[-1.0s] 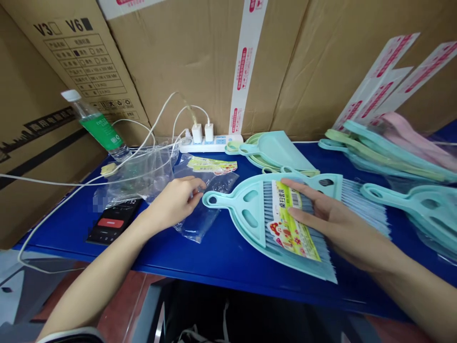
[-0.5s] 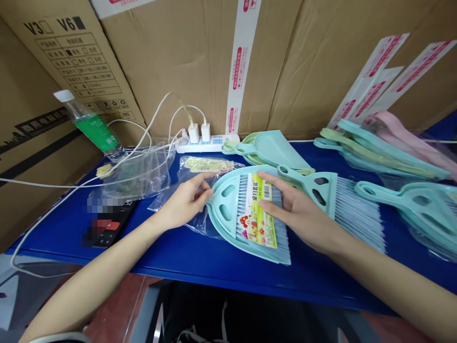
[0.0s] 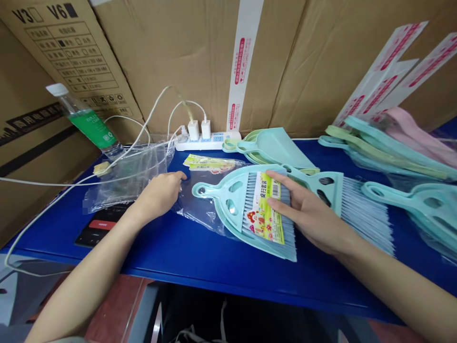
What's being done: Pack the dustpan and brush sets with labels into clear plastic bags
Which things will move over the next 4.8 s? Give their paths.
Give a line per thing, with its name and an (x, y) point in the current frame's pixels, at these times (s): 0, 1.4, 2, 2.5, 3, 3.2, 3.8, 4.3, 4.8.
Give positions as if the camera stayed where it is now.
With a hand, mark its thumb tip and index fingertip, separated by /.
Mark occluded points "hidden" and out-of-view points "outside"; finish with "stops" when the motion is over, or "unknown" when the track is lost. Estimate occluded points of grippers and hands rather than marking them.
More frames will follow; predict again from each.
light blue dustpan and brush set with yellow label: (252, 208) (209, 203) (210, 203) (211, 203) (213, 207) (213, 209) (217, 207) (218, 210) (223, 212)
clear plastic bag: (204, 202) (219, 211) (221, 212) (221, 212) (223, 220) (224, 226) (226, 226) (225, 229) (230, 231)
left hand: (175, 183)/(183, 182) (157, 177)/(160, 185) (180, 183)/(185, 184) (181, 184)/(186, 188) (184, 185)/(198, 180) (190, 186)/(203, 180) (194, 184)/(206, 175) (186, 184)/(200, 175) (209, 221)/(209, 210)
right hand: (262, 195)/(258, 170) (256, 203)/(245, 184) (255, 210)/(233, 204) (248, 201)/(232, 193) (255, 201)/(242, 198) (259, 196)/(250, 193) (264, 201)/(250, 200) (268, 210)/(266, 214) (273, 230)/(274, 228)

